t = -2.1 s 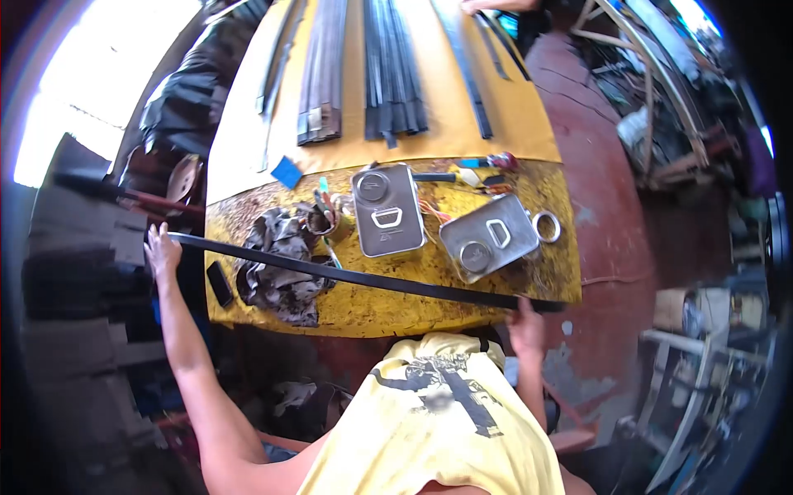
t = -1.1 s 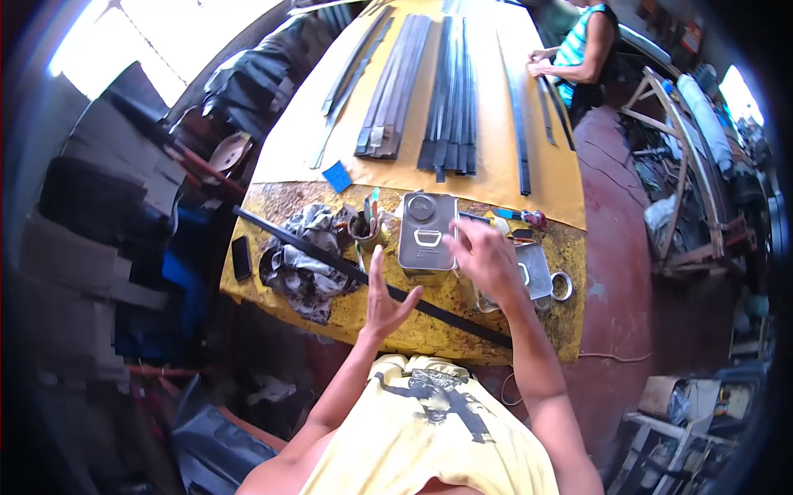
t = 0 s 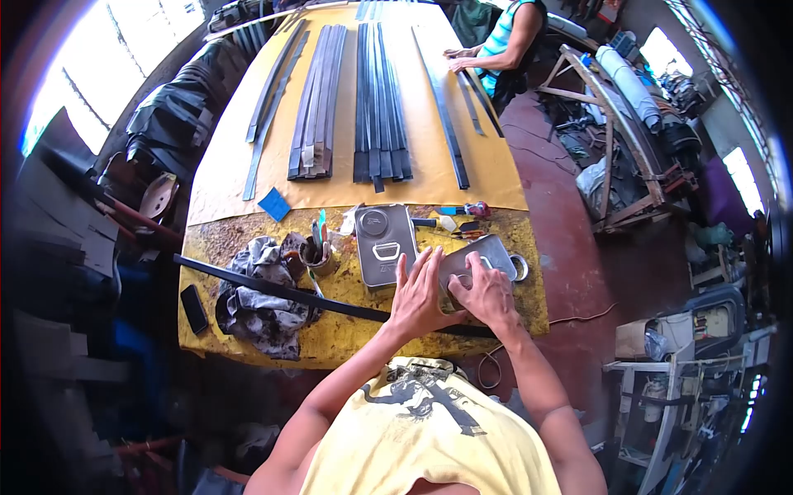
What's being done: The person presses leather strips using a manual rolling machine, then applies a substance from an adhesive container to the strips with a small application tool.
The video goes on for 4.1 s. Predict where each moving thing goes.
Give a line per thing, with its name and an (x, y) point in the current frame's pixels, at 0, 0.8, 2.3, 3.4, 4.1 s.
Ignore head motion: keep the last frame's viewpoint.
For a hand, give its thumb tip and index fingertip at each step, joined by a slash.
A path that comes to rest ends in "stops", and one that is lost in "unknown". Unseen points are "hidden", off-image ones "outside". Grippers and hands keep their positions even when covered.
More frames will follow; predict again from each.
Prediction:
thin applicator stick: hidden hidden (485, 291) (467, 306) (489, 292)
left hand: (463, 315)/(437, 249) (429, 329)/(406, 298) (372, 321)/(366, 308) (343, 319)/(337, 306) (355, 335)/(355, 325)
right hand: (455, 278)/(471, 262) (542, 242)/(544, 242) (507, 304)/(497, 290) (477, 315)/(473, 307) (506, 314)/(500, 303)

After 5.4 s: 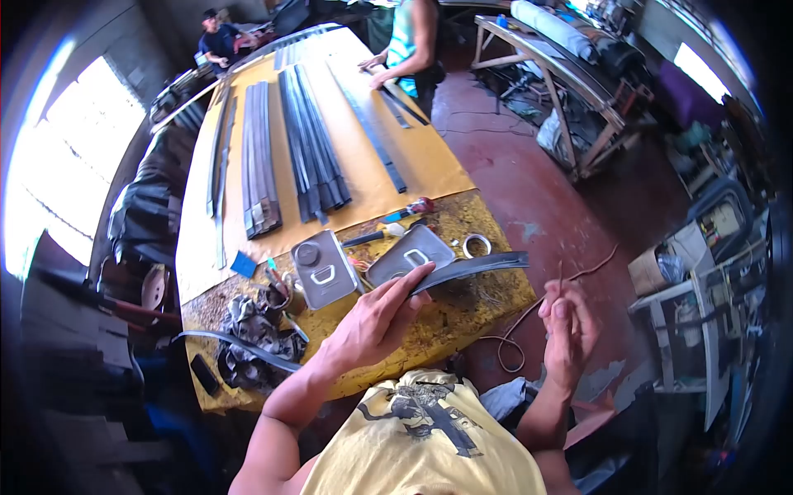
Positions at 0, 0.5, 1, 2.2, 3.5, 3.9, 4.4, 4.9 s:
long black leather strip: (300, 369) (305, 396) (322, 377) (324, 382) (335, 380) stops
thin applicator stick: (560, 281) (495, 224) (447, 149) (342, 247) hidden (339, 233) stops
left hand: (419, 301)/(430, 263) (363, 339)/(382, 297) (326, 239)/(344, 263) (310, 233)/(326, 250) (318, 232)/(331, 248) stops
right hand: (556, 305)/(553, 285) (458, 255)/(474, 225) (418, 193)/(429, 156) (351, 245)/(361, 246) unknown

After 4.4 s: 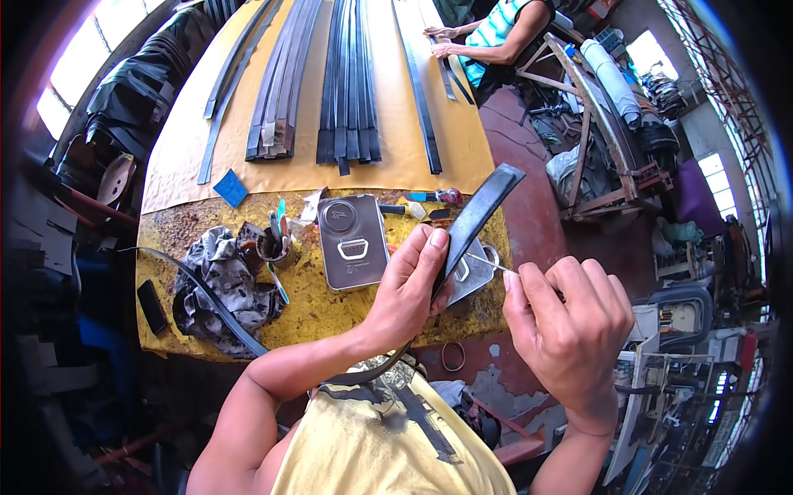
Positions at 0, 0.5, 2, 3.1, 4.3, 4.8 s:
thin applicator stick: (502, 269) (501, 268) (491, 254) (486, 265) (502, 253) (498, 253)
right hand: (524, 284)/(537, 283) (522, 282)/(536, 289) (513, 271)/(526, 271) (506, 283)/(519, 287) (529, 258)/(540, 258) (522, 258)/(533, 257)

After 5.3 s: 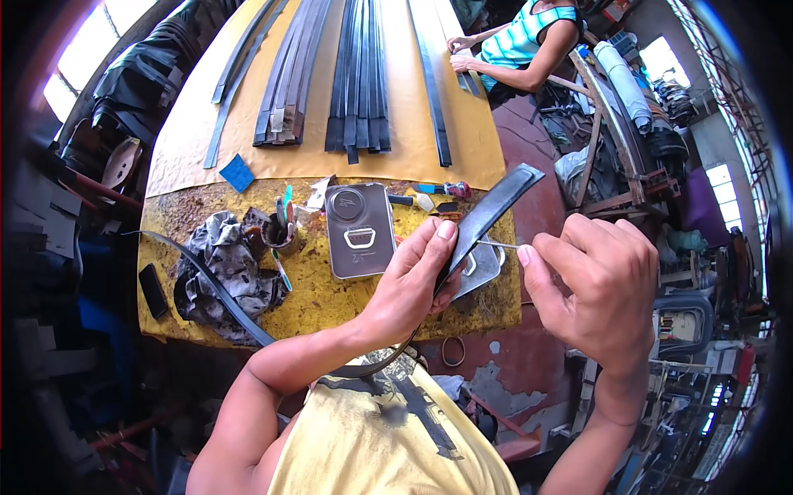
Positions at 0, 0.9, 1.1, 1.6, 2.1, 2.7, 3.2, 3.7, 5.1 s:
thin applicator stick: (513, 246) (488, 264) (495, 256) (532, 242) (518, 258) (500, 245) (481, 250) (507, 258) (525, 267)
left hand: (448, 226)/(455, 253) (432, 220)/(439, 244) (437, 222)/(444, 246) (442, 222)/(449, 252) (445, 220)/(454, 254) (445, 219)/(455, 253) (442, 222)/(451, 254) (446, 223)/(453, 256) (437, 222)/(446, 251)
right hand: (540, 255)/(560, 266) (501, 279)/(515, 280) (517, 268)/(535, 278) (560, 254)/(579, 270) (541, 268)/(553, 270) (514, 256)/(517, 256) (492, 261)/(496, 263) (522, 269)/(515, 285) (548, 279)/(553, 279)

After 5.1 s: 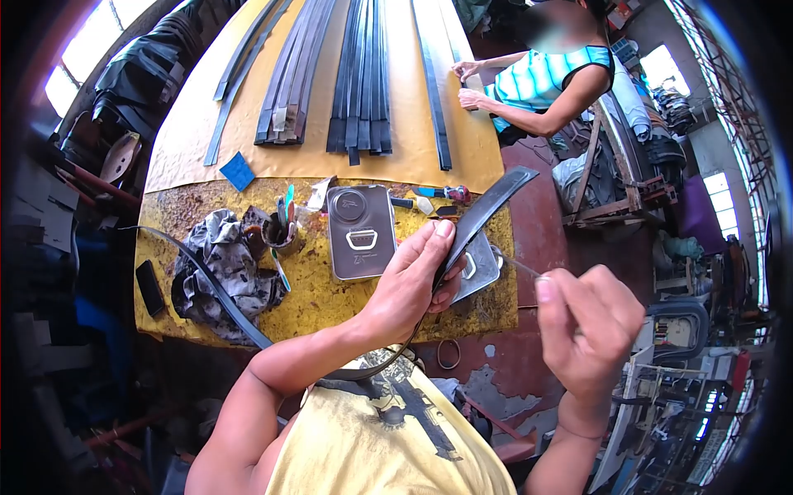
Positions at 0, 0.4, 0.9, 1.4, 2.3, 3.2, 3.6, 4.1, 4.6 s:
thin applicator stick: (530, 271) (501, 265) (484, 264) (505, 251) (521, 262) (511, 256) (488, 276) (515, 256) (510, 270)
right hand: (553, 283)/(557, 283) (518, 278)/(526, 275) (494, 274)/(501, 272) (520, 257)/(525, 252) (539, 276)/(549, 273) (531, 272)/(543, 269) (503, 287)/(520, 285) (533, 275)/(546, 273) (524, 284)/(537, 282)

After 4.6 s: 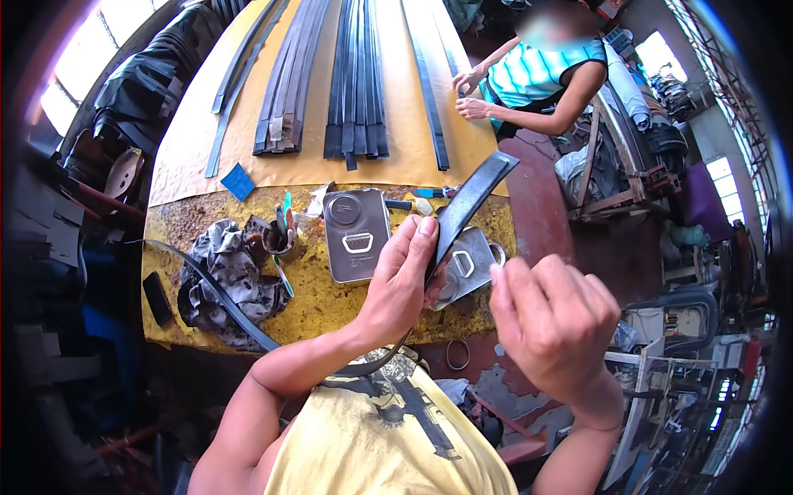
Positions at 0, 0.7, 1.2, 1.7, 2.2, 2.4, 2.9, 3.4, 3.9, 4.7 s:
long black leather strip: (348, 370) (329, 374) (331, 382) (332, 390) (341, 405) (342, 407) (348, 406) (345, 347) (352, 339) (387, 330)
thin applicator stick: (493, 264) hidden hidden (600, 216) (592, 201) (593, 204) (590, 213) hidden hidden hidden
left hand: (429, 223)/(437, 250) (432, 215)/(437, 251) (446, 224)/(452, 259) (456, 238)/(496, 260) (482, 309)/(480, 278) (478, 309)/(471, 278) (425, 289)/(425, 263) (218, 363)/(225, 369) (256, 342)/(265, 340) (250, 348)/(263, 350)
right hand: (509, 278)/(522, 275) (682, 314)/(664, 304) (588, 244)/(563, 217) (548, 216)/(538, 199) (526, 213)/(517, 193) (519, 213)/(511, 188) (533, 222)/(520, 200) (606, 239)/(600, 220) (618, 260)/(605, 245) (626, 324)/(624, 302)

